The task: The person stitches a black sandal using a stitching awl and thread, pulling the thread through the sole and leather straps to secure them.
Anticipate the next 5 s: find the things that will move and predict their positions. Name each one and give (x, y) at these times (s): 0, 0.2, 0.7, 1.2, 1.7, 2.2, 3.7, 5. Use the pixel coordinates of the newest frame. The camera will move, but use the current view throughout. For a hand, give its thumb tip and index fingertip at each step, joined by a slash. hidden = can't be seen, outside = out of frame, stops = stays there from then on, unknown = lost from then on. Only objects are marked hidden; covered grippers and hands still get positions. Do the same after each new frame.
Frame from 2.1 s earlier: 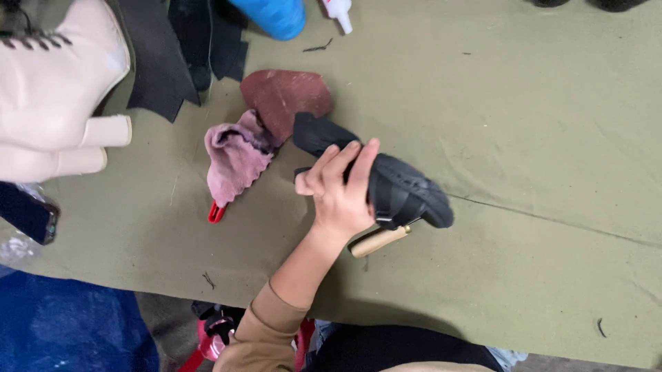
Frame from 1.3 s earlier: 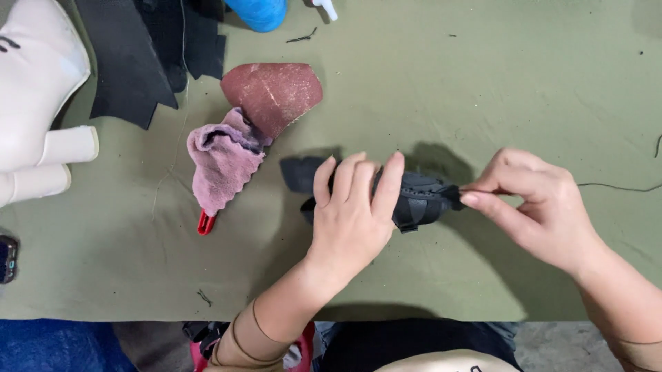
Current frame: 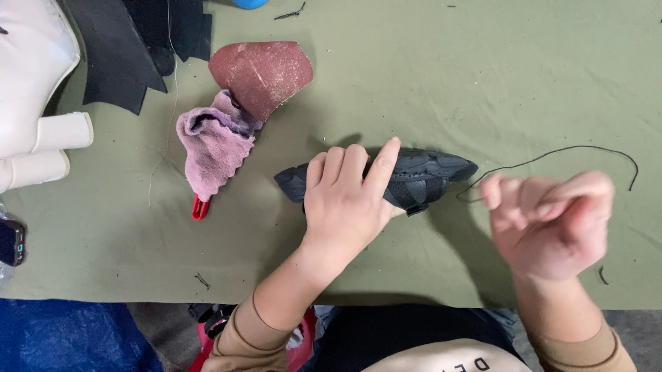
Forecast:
black sandal: (376, 178) (376, 180) (375, 181) (377, 181) (376, 181) (376, 179) (398, 172) (369, 156)
long black thread: (538, 158) (494, 171) (563, 150) (557, 152) (541, 159) (543, 156) (564, 153) (542, 171)
left hand: (371, 181)/(393, 144) (366, 183)/(392, 145) (368, 174)/(390, 145) (365, 183)/(383, 135) (365, 180)/(386, 138) (376, 195)/(388, 134) (397, 153)/(418, 142) (376, 242)/(365, 204)
right hand: (587, 198)/(549, 216) (627, 158)/(587, 177) (465, 197)/(461, 151) (442, 193)/(446, 153) (441, 218)/(455, 226) (453, 197)/(455, 190) (443, 185)/(459, 146) (426, 201)/(431, 156)

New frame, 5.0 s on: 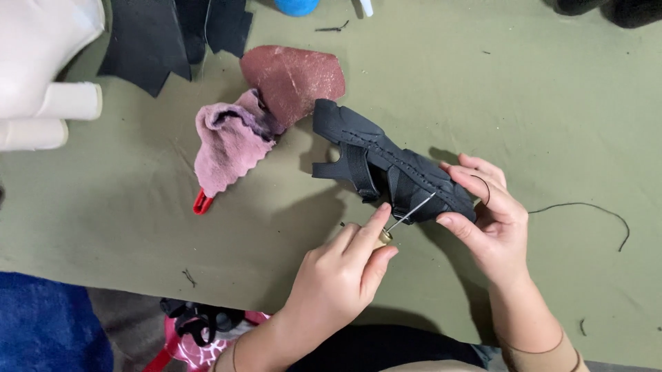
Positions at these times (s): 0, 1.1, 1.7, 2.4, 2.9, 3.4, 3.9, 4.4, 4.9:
black sandal: (391, 165) (390, 157) (387, 161) (384, 161) (386, 159) (395, 157) (398, 149) (399, 153) (395, 158)
wooden-handled stitching awl: (381, 240) (389, 228) (377, 243) (374, 235) (382, 232) (408, 226) (406, 222) (411, 231) (383, 233)
long black thread: (553, 206) (543, 198) (540, 196) (534, 199) (534, 199) (549, 200) stops
left hand: (389, 249)/(384, 210) (388, 236)/(390, 200) (382, 254)/(386, 218) (379, 243)/(380, 212) (387, 241)/(388, 215) (402, 232)/(400, 217) (406, 225)/(401, 216) (408, 224)/(408, 219) (390, 240)/(387, 212)
right hand: (440, 217)/(452, 175) (441, 211)/(453, 170) (437, 216)/(448, 177) (434, 219)/(444, 180) (440, 217)/(450, 178) (456, 211)/(465, 173) (457, 208)/(468, 169) (465, 206)/(472, 167) (456, 208)/(464, 170)

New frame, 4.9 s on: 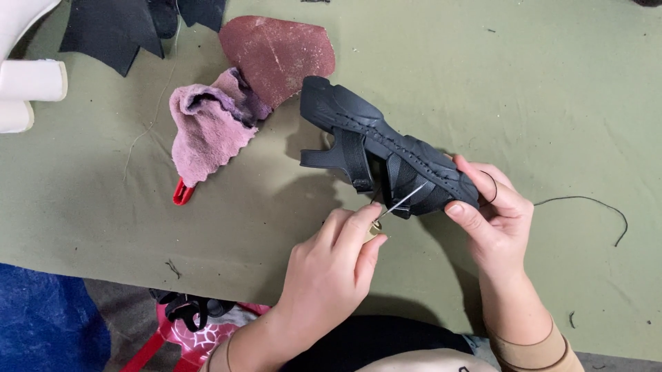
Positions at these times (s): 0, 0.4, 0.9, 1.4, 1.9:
wooden-handled stitching awl: (370, 230) (373, 230) (372, 224) (369, 224) (394, 212)
left hand: (377, 239)/(375, 209) (375, 241)/(380, 209) (365, 245)/(402, 209) (357, 241)/(401, 204) (398, 221)/(415, 193)

